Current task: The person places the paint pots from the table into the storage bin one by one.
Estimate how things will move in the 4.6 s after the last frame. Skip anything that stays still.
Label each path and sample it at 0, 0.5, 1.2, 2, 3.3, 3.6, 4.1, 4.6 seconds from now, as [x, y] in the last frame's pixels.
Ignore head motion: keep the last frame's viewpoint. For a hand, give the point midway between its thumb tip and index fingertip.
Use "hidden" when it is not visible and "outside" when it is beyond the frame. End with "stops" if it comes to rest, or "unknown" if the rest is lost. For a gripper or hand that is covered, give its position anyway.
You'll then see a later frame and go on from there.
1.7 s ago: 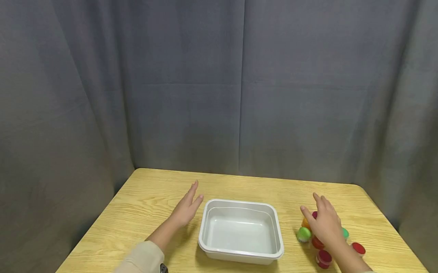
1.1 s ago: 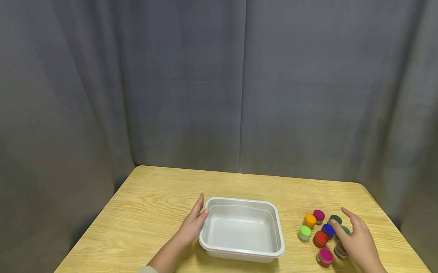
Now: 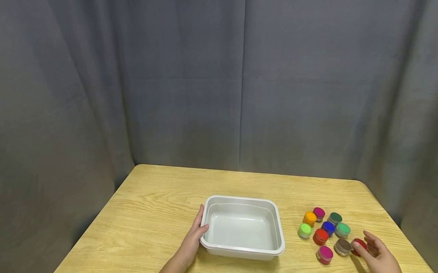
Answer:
dark red paint pot: [359, 246] [358, 246] [367, 236] [328, 214] [259, 208] [245, 207] [230, 206] [222, 211]
right hand: [352, 229] [346, 234] [356, 224] [320, 205] [254, 202] [242, 201] [228, 202] [221, 208]

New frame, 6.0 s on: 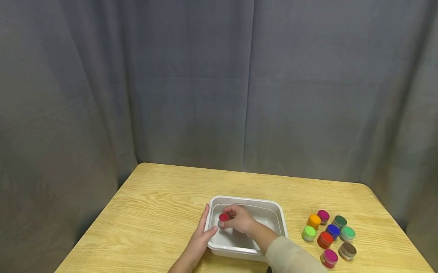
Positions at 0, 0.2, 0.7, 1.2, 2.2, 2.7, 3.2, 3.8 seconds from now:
right hand: [222, 214] [224, 211] [242, 201] [280, 198] [328, 218] [339, 231] [336, 237] [337, 236]

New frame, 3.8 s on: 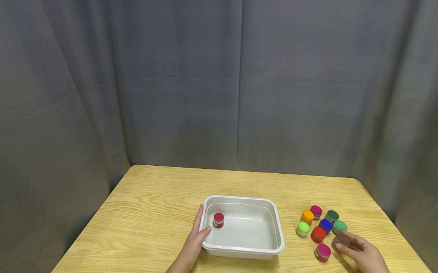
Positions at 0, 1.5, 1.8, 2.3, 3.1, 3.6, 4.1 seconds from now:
brown paint pot: [342, 241] [310, 211] [300, 206] [282, 202] [253, 202] [239, 203] [232, 211]
right hand: [330, 231] [302, 202] [293, 198] [275, 194] [249, 196] [236, 198] [229, 208]

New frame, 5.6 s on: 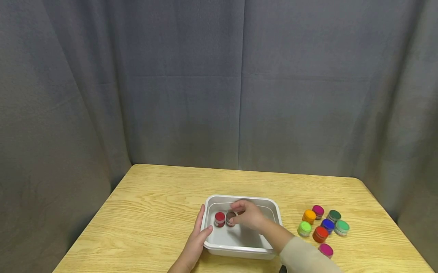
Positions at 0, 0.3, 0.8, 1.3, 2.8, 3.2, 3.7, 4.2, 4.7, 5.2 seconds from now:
magenta paint pot: [325, 251] [325, 251] [325, 251] [325, 251] [325, 251] [325, 251] [325, 251] [325, 251] [322, 238] [301, 219]
right hand: [230, 211] [235, 207] [248, 200] [269, 200] [313, 227] [313, 234] [315, 239] [314, 238] [311, 226] [294, 210]

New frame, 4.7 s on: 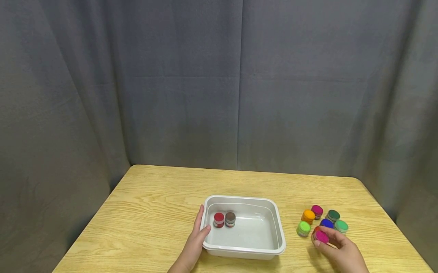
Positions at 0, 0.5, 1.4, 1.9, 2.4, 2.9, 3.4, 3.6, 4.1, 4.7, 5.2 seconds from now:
magenta paint pot: [320, 238] [300, 219] [253, 206] [245, 210] [243, 213] [242, 217] stops
right hand: [310, 226] [293, 210] [248, 200] [241, 205] [239, 210] [238, 214] [239, 212] [241, 209] [252, 201] [278, 198] [300, 206]

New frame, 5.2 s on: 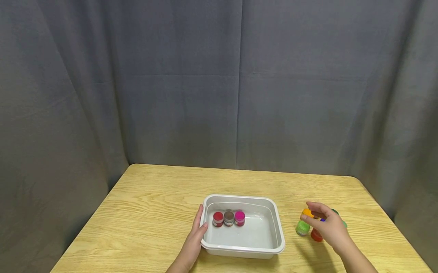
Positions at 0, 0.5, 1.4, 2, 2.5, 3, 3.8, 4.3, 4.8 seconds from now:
bright orange-red paint pot: [316, 235] [316, 235] [318, 233] [318, 233] [321, 234] [322, 229] [304, 214] [285, 206] [260, 205]
right hand: [299, 205] [310, 216] [313, 222] [311, 223] [314, 224] [316, 220] [299, 207] [281, 199] [258, 198]

